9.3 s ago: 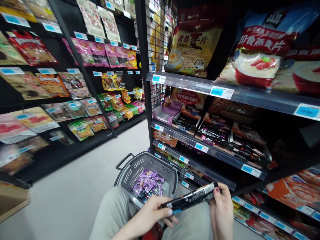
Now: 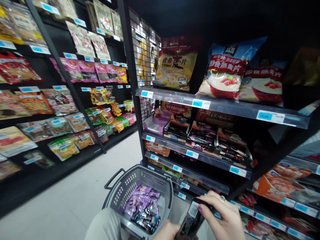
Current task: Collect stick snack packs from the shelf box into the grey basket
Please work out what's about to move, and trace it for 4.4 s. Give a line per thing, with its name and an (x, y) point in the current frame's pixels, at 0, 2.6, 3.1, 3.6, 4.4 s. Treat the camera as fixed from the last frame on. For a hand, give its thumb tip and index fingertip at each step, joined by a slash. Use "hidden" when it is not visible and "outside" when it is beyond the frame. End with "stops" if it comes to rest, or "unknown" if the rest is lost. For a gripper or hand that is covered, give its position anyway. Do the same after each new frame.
black stick pack with blue patch: (189, 227) (167, 203) (162, 203) (160, 205) (152, 206)
left hand: outside (172, 211)/(170, 213) (167, 210)/(168, 210) (158, 201)/(160, 198) (161, 213)/(159, 210)

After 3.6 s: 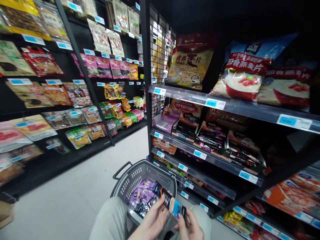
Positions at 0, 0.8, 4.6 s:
black stick pack with blue patch: (169, 200) (160, 200) (192, 186)
left hand: (166, 196)/(168, 194) (168, 207)/(166, 205) (197, 183)/(197, 187)
right hand: (177, 214)/(179, 210) (183, 215)/(182, 209) (210, 202)/(203, 195)

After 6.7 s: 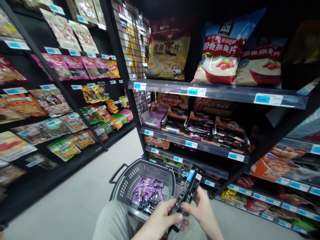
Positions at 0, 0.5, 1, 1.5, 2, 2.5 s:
black stick pack with blue patch: (185, 198) (177, 198) (168, 215) (181, 206) (171, 203) (170, 202)
left hand: (185, 216)/(187, 211) (179, 208)/(179, 205) (170, 228)/(168, 227) (166, 218)/(166, 211) (160, 190)/(161, 191) (161, 191)/(163, 185)
right hand: (182, 200)/(185, 187) (176, 195)/(174, 193) unknown

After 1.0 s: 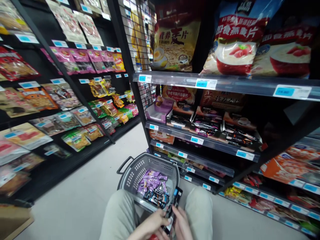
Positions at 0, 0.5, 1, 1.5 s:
black stick pack with blue patch: (173, 209) (186, 202) (176, 198) (175, 197)
left hand: (174, 222)/(172, 220) (171, 213)/(170, 206) (165, 186)/(166, 187) (166, 187)/(168, 181)

